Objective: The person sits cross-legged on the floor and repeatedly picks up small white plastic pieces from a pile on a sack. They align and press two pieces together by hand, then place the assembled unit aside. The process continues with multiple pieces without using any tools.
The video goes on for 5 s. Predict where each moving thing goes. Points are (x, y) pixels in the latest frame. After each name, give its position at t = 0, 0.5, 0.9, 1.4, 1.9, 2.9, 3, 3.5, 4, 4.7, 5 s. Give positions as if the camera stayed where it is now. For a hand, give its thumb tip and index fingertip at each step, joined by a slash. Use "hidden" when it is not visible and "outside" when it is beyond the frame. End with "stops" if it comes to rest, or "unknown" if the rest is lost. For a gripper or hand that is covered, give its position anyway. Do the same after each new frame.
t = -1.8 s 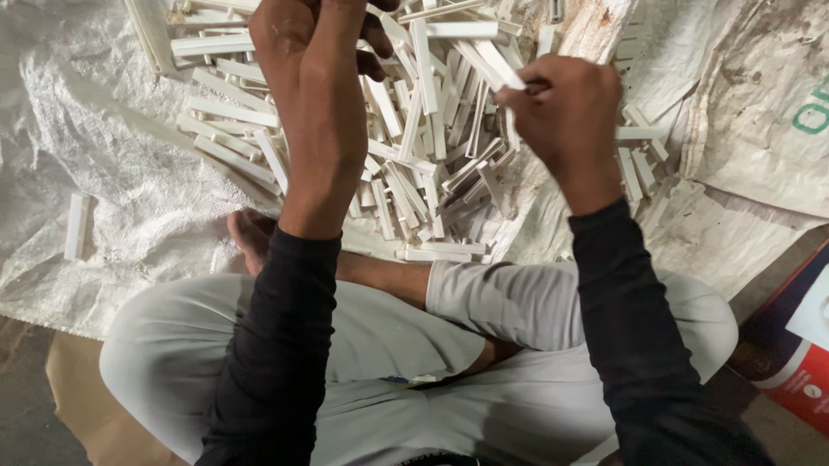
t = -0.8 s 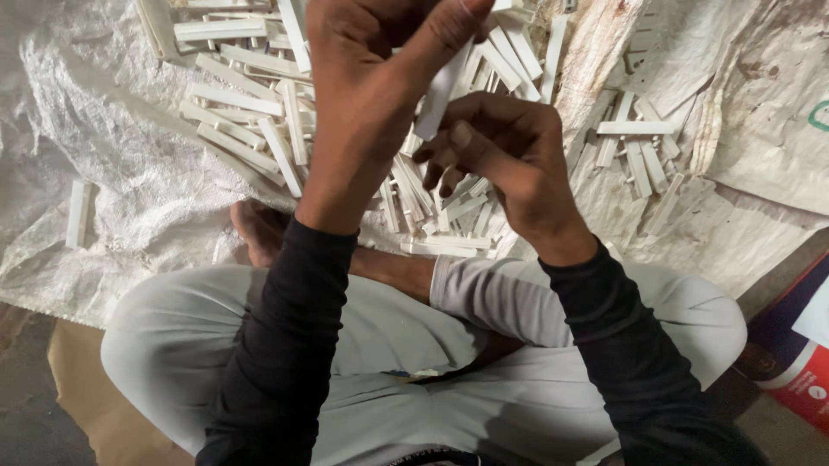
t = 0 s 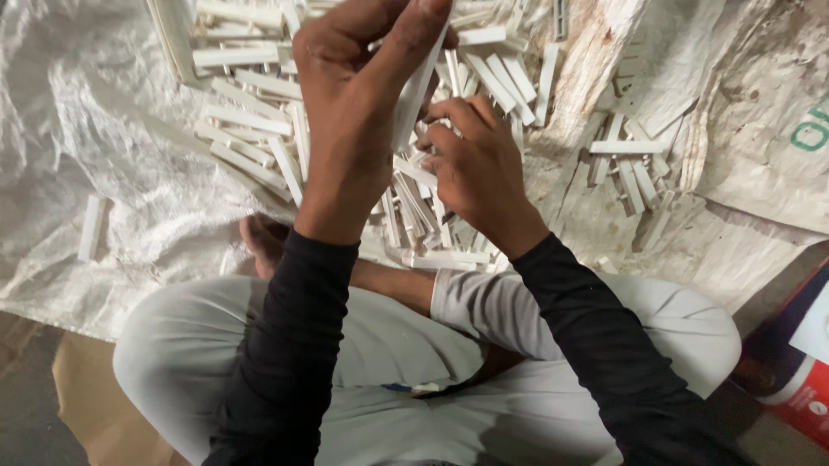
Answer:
white plastic cover strip: (421, 78) (423, 76) (467, 63) (481, 69) (487, 73) (468, 119) (466, 120) (484, 126) (492, 138) (475, 127) (495, 115)
white plastic strip with pegs: hidden (485, 111) (598, 85) (560, 77) (582, 59) (476, 122) (473, 123) (487, 131) (496, 144) (479, 132) (499, 117)
left hand: (422, 16)/(442, 23) (435, 20)/outside (473, 52)/(486, 14) (482, 63)/(496, 34) (486, 66)/(503, 39) (443, 66)/(501, 58) (447, 71)/(503, 61) (494, 102)/(520, 77) (515, 105)/(536, 94) (496, 97)/(505, 98) (497, 90)/(507, 89)
right hand: (433, 159)/(428, 147) (494, 106)/(497, 95) (619, 68)/(644, 17) (612, 52)/(613, 48) (651, 38)/(654, 24) (515, 100)/(520, 85) (514, 99)/(518, 86) (521, 109)/(538, 106) (531, 136)/(551, 74) (524, 101)/(529, 88) (524, 84)/(520, 87)

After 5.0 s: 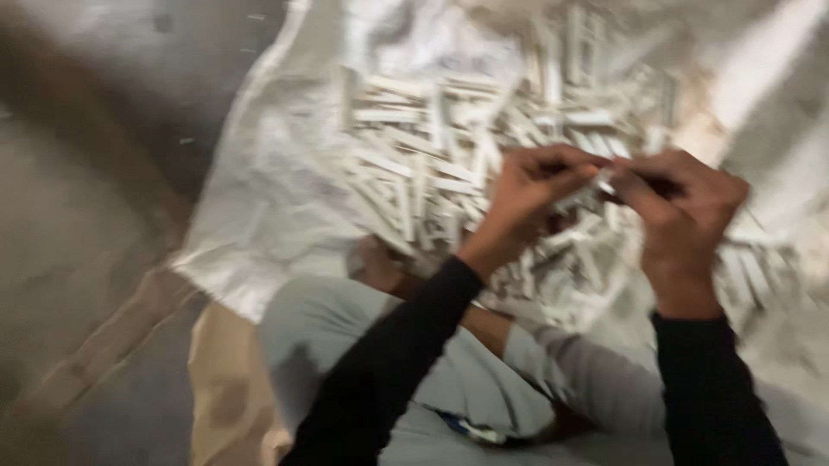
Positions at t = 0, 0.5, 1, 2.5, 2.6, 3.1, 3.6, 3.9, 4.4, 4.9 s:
white plastic cover strip: (589, 188) (595, 186) (661, 184) (688, 209) (688, 209) (688, 209) (688, 209) (688, 209) (688, 209) hidden
white plastic strip with pegs: (593, 190) (598, 189) (660, 188) (689, 212) (689, 212) (689, 212) (689, 212) (689, 212) (689, 212) hidden
white plastic cover strip: hidden hidden hidden hidden hidden hidden hidden hidden (568, 153) (588, 188)
left hand: (593, 167)/(603, 167) (595, 165)/(604, 152) (602, 154)/(585, 103) (513, 134)/(502, 102) (515, 135)/(505, 103) (521, 134)/(513, 109) (524, 131)/(512, 108) (525, 130)/(513, 109) (571, 118)/(565, 125) (585, 168)/(590, 149)
right hand: (618, 164)/(614, 166) (636, 185)/(643, 142) (685, 185)/(688, 166) (526, 183)/(552, 137) (553, 179)/(559, 147) (547, 169)/(559, 162) (548, 159)/(556, 161) (541, 169)/(564, 166) (557, 186)/(567, 179) (592, 202)/(587, 197)

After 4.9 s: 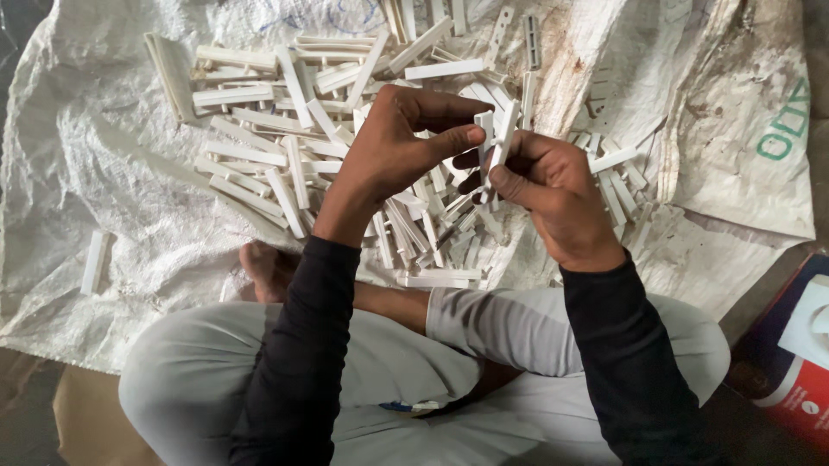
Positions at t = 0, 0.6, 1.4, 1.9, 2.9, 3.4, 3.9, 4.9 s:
white plastic cover strip: (484, 153) (451, 88) (405, 113) (454, 108) (458, 130) (455, 129) (476, 124) (467, 134)
white plastic strip with pegs: (503, 145) (578, 98) (502, 97) (526, 87) (546, 91) (545, 96) (534, 103) (500, 122)
left hand: (479, 133)/(479, 110) (412, 69)/(419, 33) (410, 66)/(422, 35) (464, 99)/(466, 76) (462, 104)/(473, 91) (460, 103)/(470, 91) (468, 114)/(477, 97) (466, 112)/(477, 91)
right hand: (492, 169)/(486, 165) (560, 115)/(545, 100) (503, 115)/(529, 43) (560, 81)/(575, 54) (594, 90)/(608, 77) (597, 94)/(603, 86) (576, 96)/(580, 88) (533, 108)/(537, 98)

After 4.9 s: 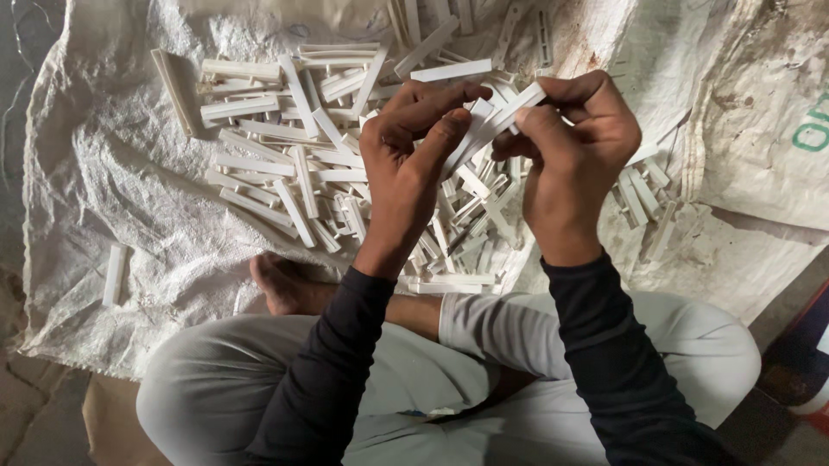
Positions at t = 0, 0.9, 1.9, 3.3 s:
white plastic cover strip: (465, 137) (466, 122) (487, 128) (484, 122)
white plastic strip with pegs: (500, 123) (474, 124) (492, 130) (488, 125)
left hand: (463, 114)/(475, 90) (457, 118)/(464, 85) (486, 127)/(495, 126) (466, 107)/(454, 73)
right hand: (535, 108)/(539, 96) (478, 124)/(483, 113) (491, 127)/(503, 107) (469, 142)/(471, 147)

